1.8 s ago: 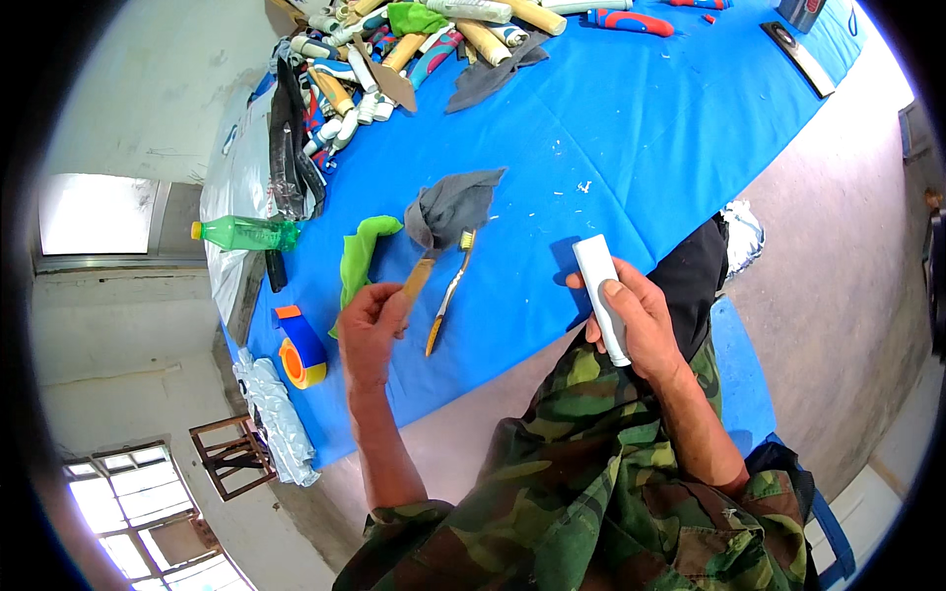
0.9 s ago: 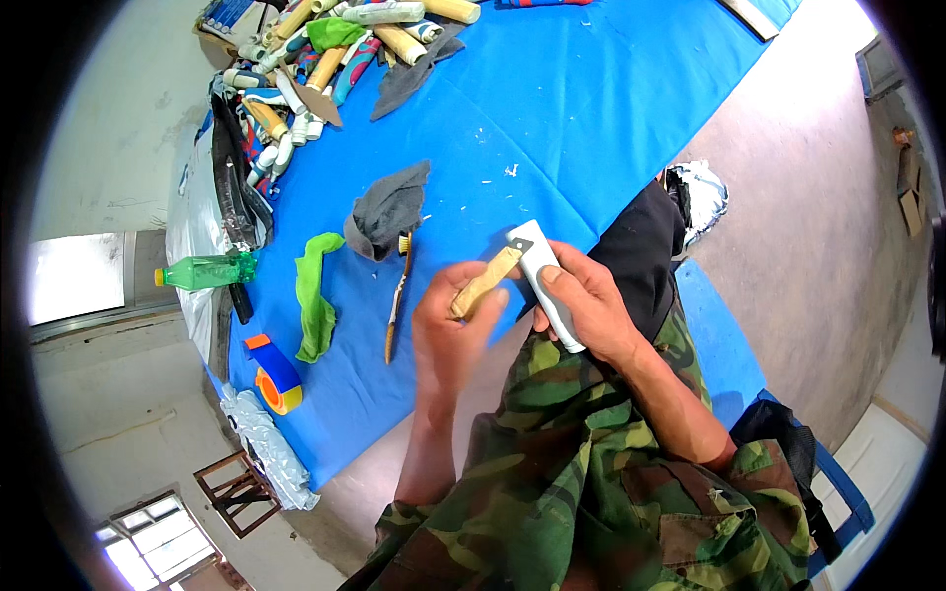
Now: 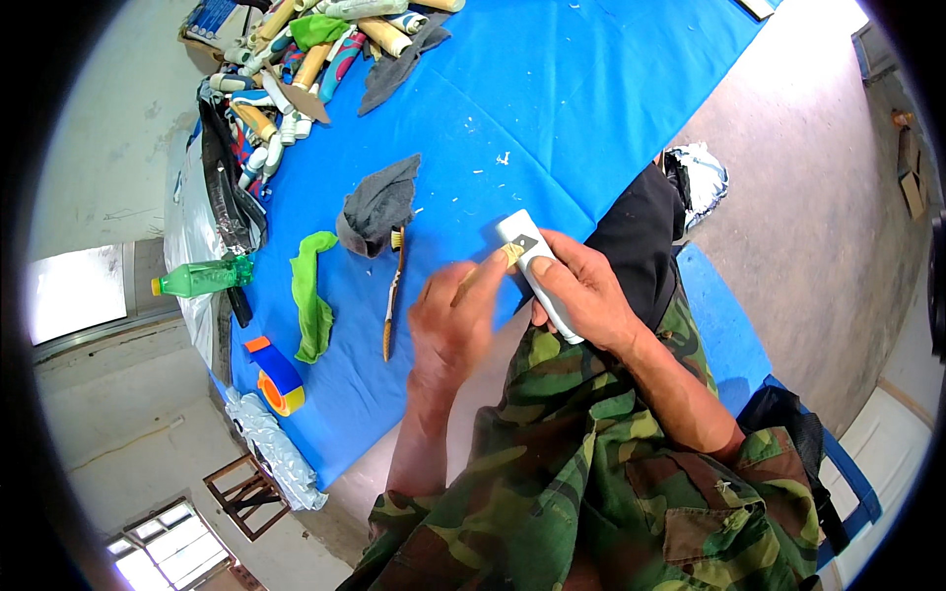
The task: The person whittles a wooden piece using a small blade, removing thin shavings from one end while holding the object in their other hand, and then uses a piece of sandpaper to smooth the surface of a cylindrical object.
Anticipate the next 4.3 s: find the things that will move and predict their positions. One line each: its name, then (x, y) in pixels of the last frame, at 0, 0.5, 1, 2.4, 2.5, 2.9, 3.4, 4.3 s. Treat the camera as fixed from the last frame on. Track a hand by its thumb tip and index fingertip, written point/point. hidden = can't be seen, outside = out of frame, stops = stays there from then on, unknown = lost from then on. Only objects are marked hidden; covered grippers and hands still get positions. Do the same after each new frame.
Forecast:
white plastic handle: (541, 276) (542, 277) (542, 274) (535, 293) (533, 298) stops
left hand: (486, 283)/(499, 258) (479, 276)/(494, 249) (484, 275)/(504, 247) (488, 258)/(499, 275) (493, 262)/(503, 277) (500, 260)/(504, 257) stops

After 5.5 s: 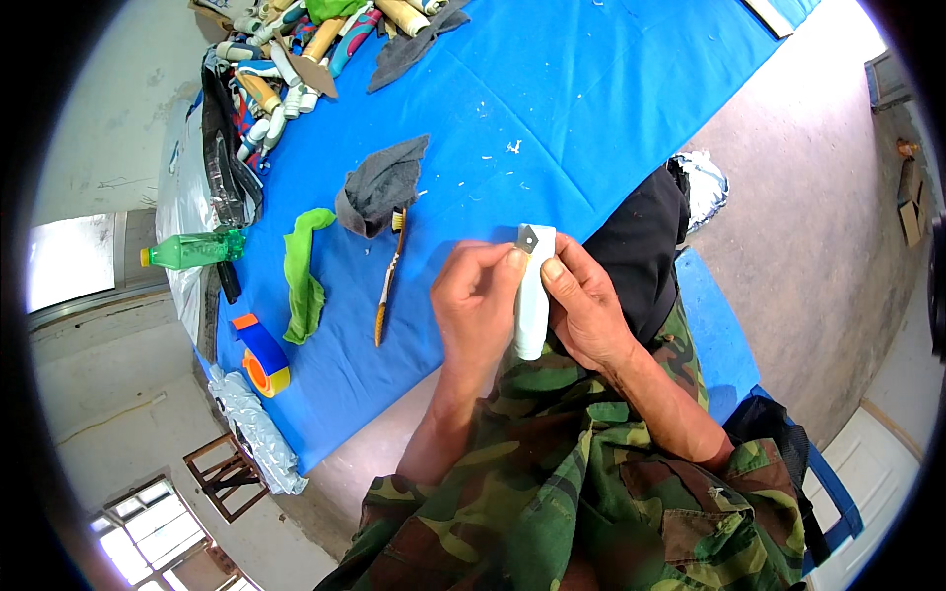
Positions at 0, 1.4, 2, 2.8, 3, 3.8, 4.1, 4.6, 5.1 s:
small blade with yellowish tape-wrapped grip: (519, 254) (492, 246) (490, 245) (491, 246) (492, 247) (493, 248) (499, 259) (498, 256) (494, 252)
left hand: (511, 253)/(507, 252) (490, 246)/(490, 244) (487, 247)/(484, 245) (489, 251)/(483, 249) (489, 249)/(483, 247) (489, 250)/(484, 247) (492, 261)/(487, 261) (491, 257)/(486, 254) (490, 252)/(485, 251)

